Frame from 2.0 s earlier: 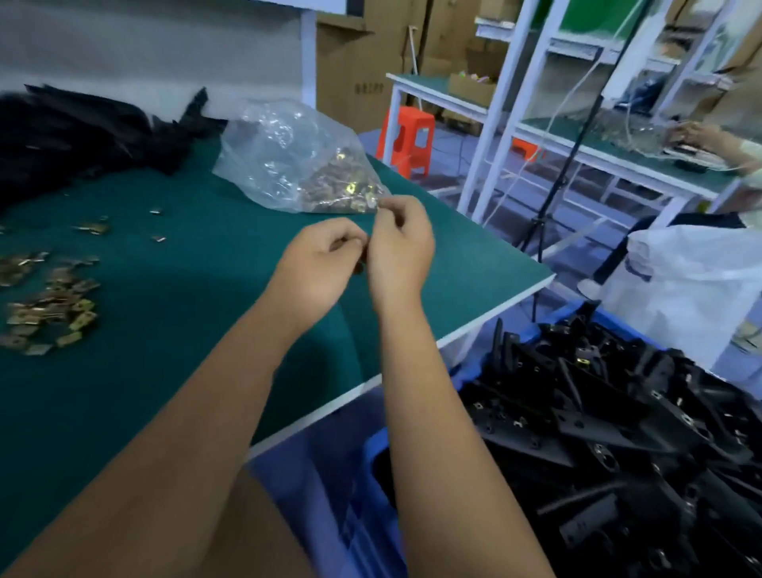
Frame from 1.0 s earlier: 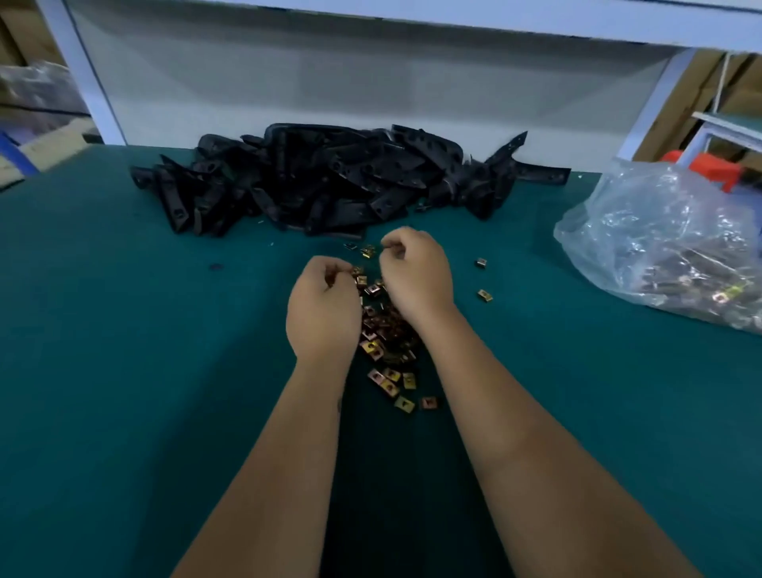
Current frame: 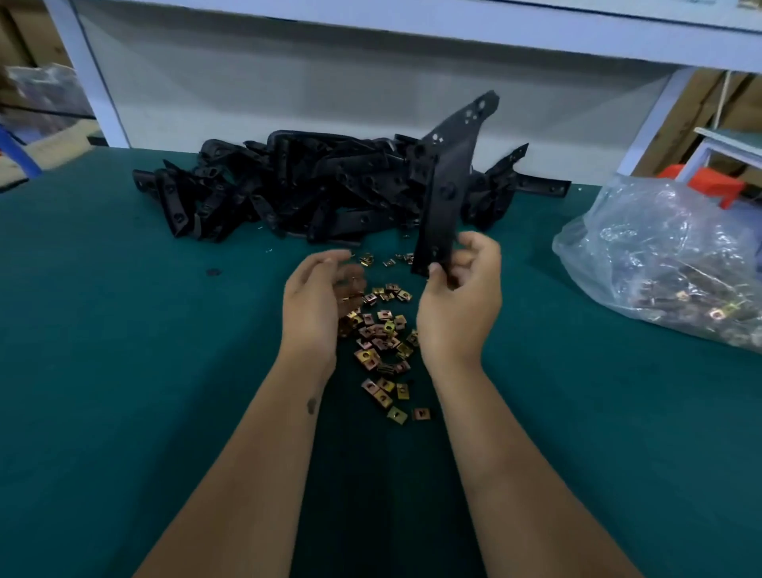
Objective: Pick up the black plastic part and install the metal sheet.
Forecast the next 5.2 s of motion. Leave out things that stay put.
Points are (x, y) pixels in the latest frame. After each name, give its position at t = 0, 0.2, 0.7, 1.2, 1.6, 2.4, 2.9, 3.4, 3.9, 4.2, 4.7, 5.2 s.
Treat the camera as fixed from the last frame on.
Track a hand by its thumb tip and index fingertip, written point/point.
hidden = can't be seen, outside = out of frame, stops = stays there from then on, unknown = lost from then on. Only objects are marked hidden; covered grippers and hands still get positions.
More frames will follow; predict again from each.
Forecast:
black angled plastic bracket: (448, 179) (322, 299) (354, 276) (363, 274) (280, 251) (307, 295) (310, 298) (355, 286) (367, 265) (370, 266) (371, 273) (374, 276)
copper-colored metal clip: hidden hidden hidden hidden hidden hidden (383, 300) (413, 264) (409, 263) (412, 263) (408, 265) (400, 271)
left hand: (329, 262)/(351, 253) (293, 244)/(352, 250) (341, 295)/(354, 257) (332, 275)/(356, 254) (243, 238)/(247, 223) (312, 264)/(324, 249) (309, 296)/(321, 273) (356, 297)/(354, 247) (349, 281)/(351, 233) (352, 283)/(352, 239) (356, 286)/(357, 243) (358, 287)/(359, 243)
right hand: (437, 266)/(447, 243) (438, 289)/(421, 276) (437, 275)/(447, 236) (429, 258)/(441, 237) (422, 267)/(407, 263) (397, 292)/(397, 281) (374, 297)/(372, 295) (410, 270)/(404, 252) (410, 268)/(414, 258) (410, 267)/(418, 259) (406, 267)/(421, 264) (401, 272)/(418, 275)

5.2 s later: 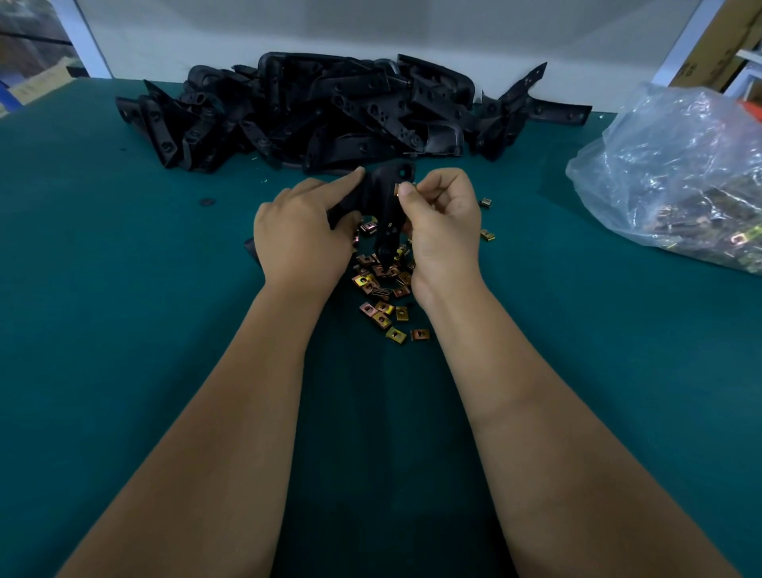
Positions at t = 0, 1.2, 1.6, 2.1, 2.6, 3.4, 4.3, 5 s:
black angled plastic bracket: (371, 199) (312, 184) (312, 167) (326, 175) (329, 179) (330, 180) (342, 175) (343, 173)
copper-colored metal clip: (399, 189) (344, 175) (343, 146) (357, 157) (361, 162) (362, 165) (374, 150) (377, 150)
copper-colored metal clip: hidden (371, 225) (386, 215) (418, 193) (410, 193) (405, 191) (387, 194) (384, 192)
left hand: (355, 211)/(355, 163) (282, 210)/(276, 159) (294, 197)/(275, 141) (305, 202)/(291, 150) (308, 205)/(298, 157) (310, 206)/(300, 160) (328, 202)/(312, 150) (328, 202)/(314, 148)
right hand: (400, 192)/(417, 192) (378, 226)/(374, 222) (399, 215)/(391, 193) (417, 207)/(415, 179) (416, 199)/(418, 196) (413, 186)/(399, 197) (391, 197)/(388, 197) (389, 184)/(387, 199)

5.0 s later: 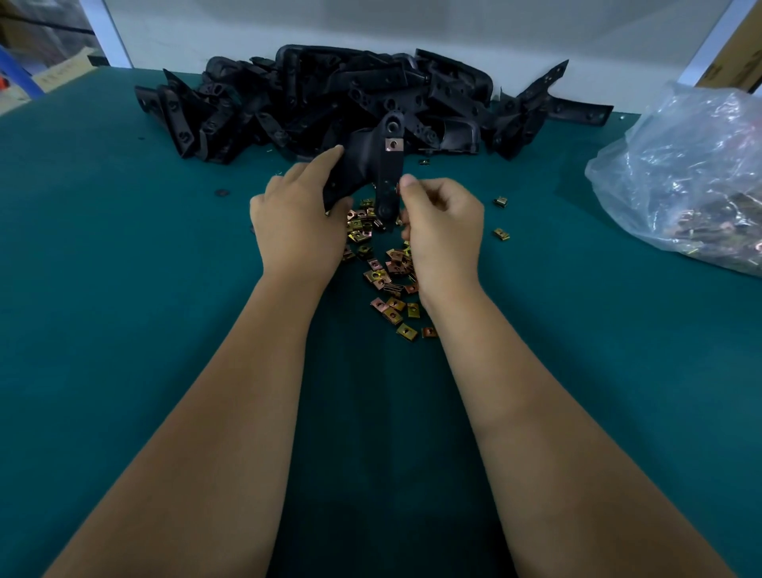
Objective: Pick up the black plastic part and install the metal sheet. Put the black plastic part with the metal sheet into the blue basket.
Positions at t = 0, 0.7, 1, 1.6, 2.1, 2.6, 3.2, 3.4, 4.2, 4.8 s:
black angled plastic bracket: (358, 167) (366, 166) (363, 163) (368, 164) (274, 104) (333, 161) (397, 192) (444, 208) outside outside
copper-colored metal clip: (394, 144) (402, 151) (400, 149) (404, 151) (296, 69) (291, 103) (363, 139) (412, 151) outside hidden
copper-colored metal clip: (400, 187) (405, 194) (404, 192) (401, 194) (331, 111) (254, 136) (339, 170) (385, 182) outside hidden
left hand: (342, 195)/(331, 141) (346, 195)/(333, 144) (344, 194)/(331, 142) (349, 192)/(336, 140) (291, 150)/(257, 124) (336, 155)/(342, 160) (358, 174)/(360, 173) (411, 163)/(418, 155) outside outside
right hand: (405, 178)/(402, 193) (379, 180)/(404, 192) (378, 178)/(389, 212) (384, 181)/(394, 219) (368, 177)/(382, 159) (392, 189)/(419, 162) (434, 192)/(441, 189) (487, 199)/(487, 201) outside outside

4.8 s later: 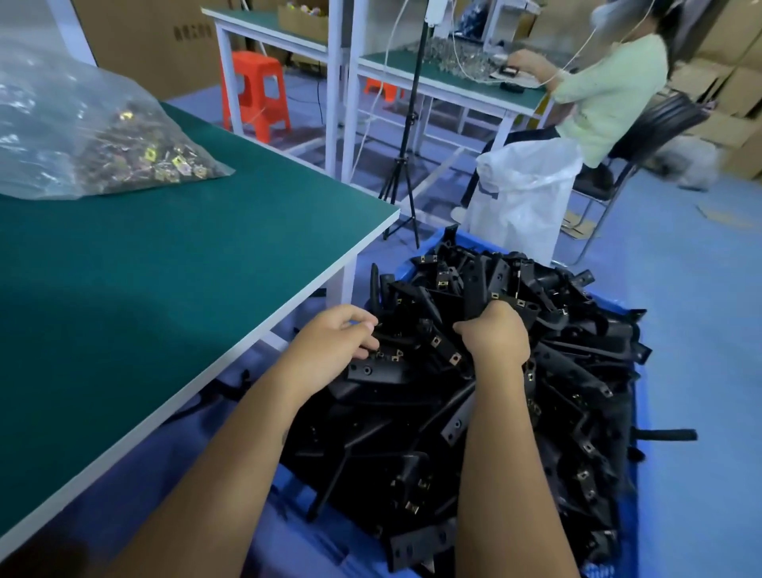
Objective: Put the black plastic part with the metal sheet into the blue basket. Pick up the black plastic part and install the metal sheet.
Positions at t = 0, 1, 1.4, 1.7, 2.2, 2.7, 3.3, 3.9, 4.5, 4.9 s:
left hand: (366, 319)/(380, 324) outside outside outside outside outside outside outside outside outside
right hand: (459, 324)/(475, 332) outside outside outside outside outside outside outside outside outside

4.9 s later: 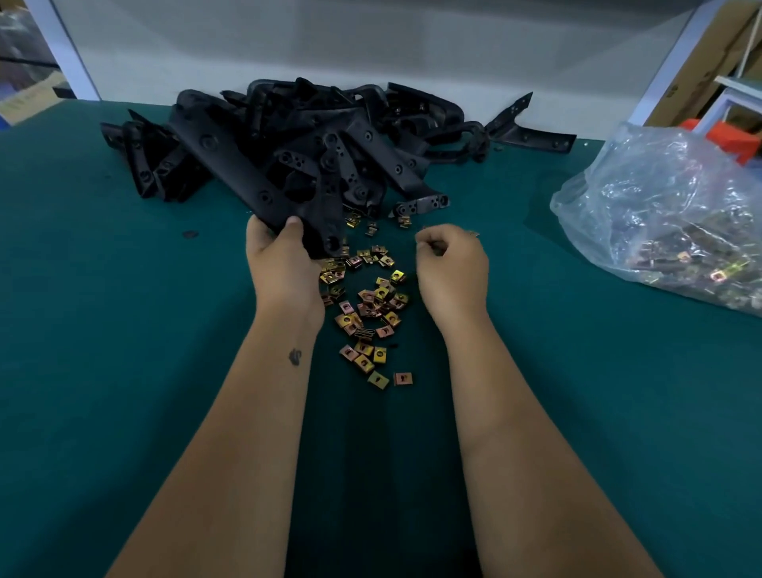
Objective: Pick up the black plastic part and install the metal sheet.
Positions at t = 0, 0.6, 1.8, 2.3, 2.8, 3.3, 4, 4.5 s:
black angled plastic bracket: (268, 197) (296, 199) (291, 206) (293, 205) (310, 195) (319, 198) (332, 199) (331, 197)
brass-colored metal clip: (420, 243) (415, 241) (414, 249) (405, 256) (398, 200) (390, 198) (400, 208) (388, 203)
left hand: (295, 221)/(298, 206) (315, 223)/(318, 203) (314, 228)/(316, 210) (315, 231)/(318, 211) (345, 206)/(341, 193) (360, 210)/(351, 193) (376, 226)/(358, 200) (376, 225)/(362, 195)
right hand: (426, 241)/(413, 234) (410, 240)/(415, 219) (425, 252)/(424, 220) (419, 250)/(412, 243) (399, 209)/(398, 200) (393, 208)/(405, 185) (401, 211)/(414, 191) (393, 206)/(406, 189)

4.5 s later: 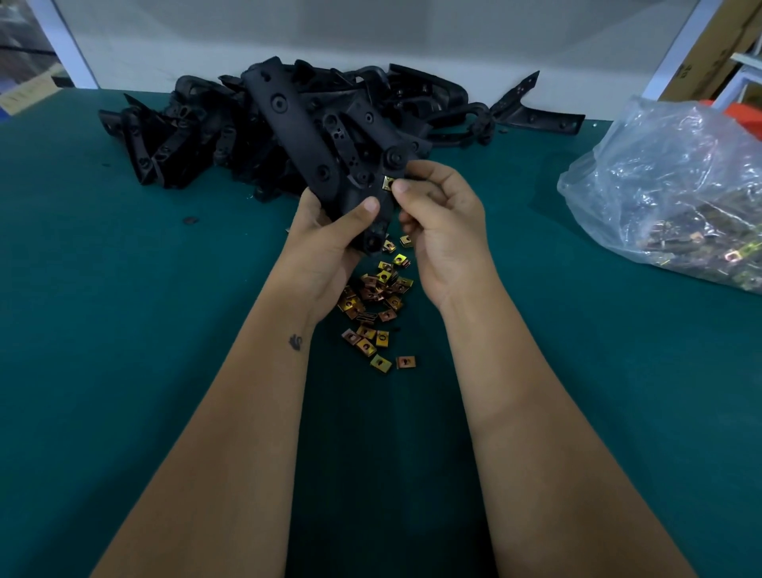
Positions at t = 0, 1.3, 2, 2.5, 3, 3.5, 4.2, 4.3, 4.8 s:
black angled plastic bracket: (330, 178) (273, 183) (302, 185) (318, 184) (311, 185) (317, 181) (330, 182) (329, 181) (310, 180)
brass-colored metal clip: (389, 184) (318, 155) (353, 164) (370, 169) (363, 166) (370, 161) (388, 166) (387, 167) (362, 151)
copper-colored metal clip: hidden (367, 238) (409, 203) (383, 206) (376, 212) (381, 206) (385, 211) (384, 210) (373, 195)
left hand: (376, 206)/(363, 176) (317, 181)/(310, 183) (341, 187)/(336, 182) (355, 203)/(358, 184) (350, 202)/(351, 183) (359, 200)/(352, 180) (378, 205)/(364, 178) (378, 206)/(364, 178) (358, 209)/(350, 172)
right hand: (394, 186)/(407, 168) (368, 225)/(376, 223) (416, 211)/(412, 195) (385, 214)/(382, 197) (376, 218)/(374, 202) (385, 212)/(384, 199) (388, 209)/(403, 176) (387, 210)/(400, 176) (359, 205)/(373, 203)

